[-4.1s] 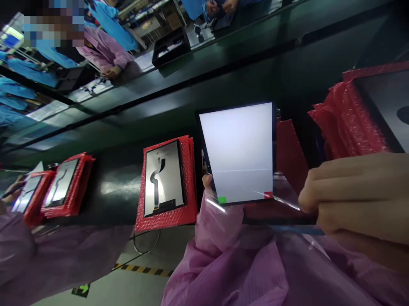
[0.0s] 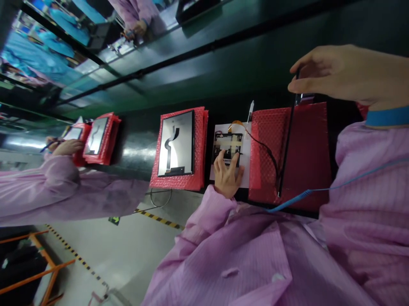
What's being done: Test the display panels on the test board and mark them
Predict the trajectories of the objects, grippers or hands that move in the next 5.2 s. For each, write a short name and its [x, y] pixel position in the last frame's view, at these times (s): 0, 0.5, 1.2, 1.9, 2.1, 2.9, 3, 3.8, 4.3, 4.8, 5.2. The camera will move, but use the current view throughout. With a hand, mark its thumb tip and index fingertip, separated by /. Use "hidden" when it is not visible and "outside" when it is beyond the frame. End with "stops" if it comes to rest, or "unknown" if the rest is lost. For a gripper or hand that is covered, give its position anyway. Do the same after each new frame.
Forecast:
display panel with black flex cable: [288, 136] [289, 144] [311, 143] [289, 153] [289, 153] [289, 153] [289, 153] [289, 153] [289, 153] [285, 152] [295, 148]
orange test ribbon cable: [235, 124] [235, 124] [235, 124] [248, 132] [246, 134] hidden hidden hidden hidden [233, 116] [233, 116]
left hand: [241, 166]/[237, 154] [246, 169]/[240, 154] [252, 179]/[254, 158] [251, 136]/[253, 122] [250, 135]/[254, 127] [245, 147]/[246, 152] [245, 146]/[246, 152] [246, 145]/[246, 151] [235, 128]/[239, 129] [273, 182]/[266, 159] [272, 180]/[251, 153]
right hand: [286, 85]/[288, 77] [287, 85]/[293, 67] [327, 125]/[335, 118] [256, 142]/[264, 144] [260, 142]/[260, 141] [252, 150]/[251, 152] [251, 150]/[251, 153] [251, 147]/[251, 152] [260, 135]/[261, 144] [317, 108]/[314, 110] [342, 85]/[348, 81]

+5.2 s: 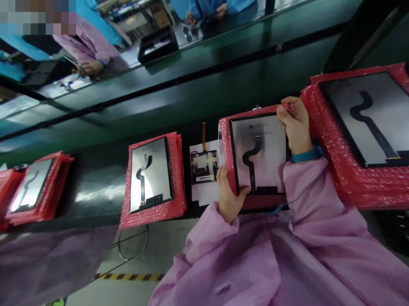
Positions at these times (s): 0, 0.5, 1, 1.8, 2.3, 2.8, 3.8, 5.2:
display panel with black flex cable: [258, 154] [221, 162] [147, 174] stops
red bubble wrap sleeve: [256, 160] [220, 171] [148, 182] stops
display panel with black flex cable: [371, 117] [371, 117] [371, 117] [371, 117] [371, 117] [371, 117] [258, 155] [256, 161]
red bubble wrap sleeve: [367, 127] [367, 127] [367, 127] [367, 127] [367, 127] [375, 134] [259, 162] [255, 166]
blue ballpoint pen: [295, 141] [295, 141] [295, 141] [295, 141] [295, 141] [295, 141] [295, 141] [308, 196]
left hand: [248, 185]/[226, 165] [199, 188]/[193, 178] [135, 190]/[133, 195] [231, 197]/[236, 189] [296, 173]/[308, 168] [352, 150]/[333, 161] [244, 185]/[234, 183] [242, 183]/[242, 191]
right hand: [274, 106]/[278, 103] [272, 105]/[267, 110] [261, 121]/[259, 120] [253, 120]/[254, 106] [260, 153]/[261, 139] [269, 168]/[267, 159] [287, 159]/[279, 149] [282, 178]/[287, 180]

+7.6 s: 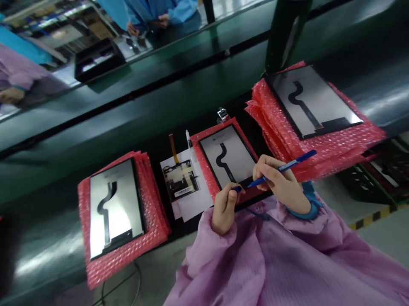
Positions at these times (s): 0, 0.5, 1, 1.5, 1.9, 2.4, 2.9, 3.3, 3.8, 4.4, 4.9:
blue ballpoint pen: [282, 168] [248, 176] [239, 122] [241, 133] stops
orange test ribbon cable: [173, 148] [173, 148] [173, 148] [171, 149] [160, 140] [170, 146] [192, 161] hidden hidden hidden hidden
left hand: [234, 189]/[243, 195] [229, 190]/[245, 194] [187, 156]/[180, 152] [175, 155]/[162, 144] [168, 144]/[169, 147] [169, 149]/[178, 150] [196, 158]/[198, 164] [199, 161]/[202, 168] [201, 163]/[202, 168] [204, 164]/[204, 170] [205, 164]/[204, 169]
right hand: [259, 163]/[261, 179] [227, 179]/[224, 189] [240, 127]/[241, 127] [222, 163]/[216, 145] [222, 168]/[212, 149] [209, 149]/[203, 160] [207, 166]/[211, 171] [205, 164]/[209, 168] stops

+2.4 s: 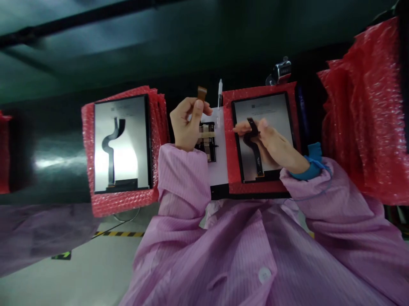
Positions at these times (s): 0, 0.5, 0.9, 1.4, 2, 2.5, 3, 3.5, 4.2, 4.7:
orange test ribbon cable: [201, 96] [220, 127] hidden hidden hidden hidden [210, 129] stops
left hand: [201, 99]/[208, 106] [226, 125]/[225, 133] [228, 131]/[228, 139] [229, 133]/[228, 140] [233, 136]/[229, 142] [234, 136]/[230, 141] [199, 150]/[196, 142] [213, 160]/[215, 146] [246, 170]/[246, 155] [248, 172]/[248, 156]
right hand: [256, 120]/[237, 131] [239, 141]/[240, 148] [237, 137]/[238, 144] [237, 136]/[236, 143] [236, 138]/[235, 144] [235, 139]/[234, 144] [252, 127]/[243, 125] [258, 118]/[252, 118] [271, 130]/[271, 120] [292, 152]/[296, 141]

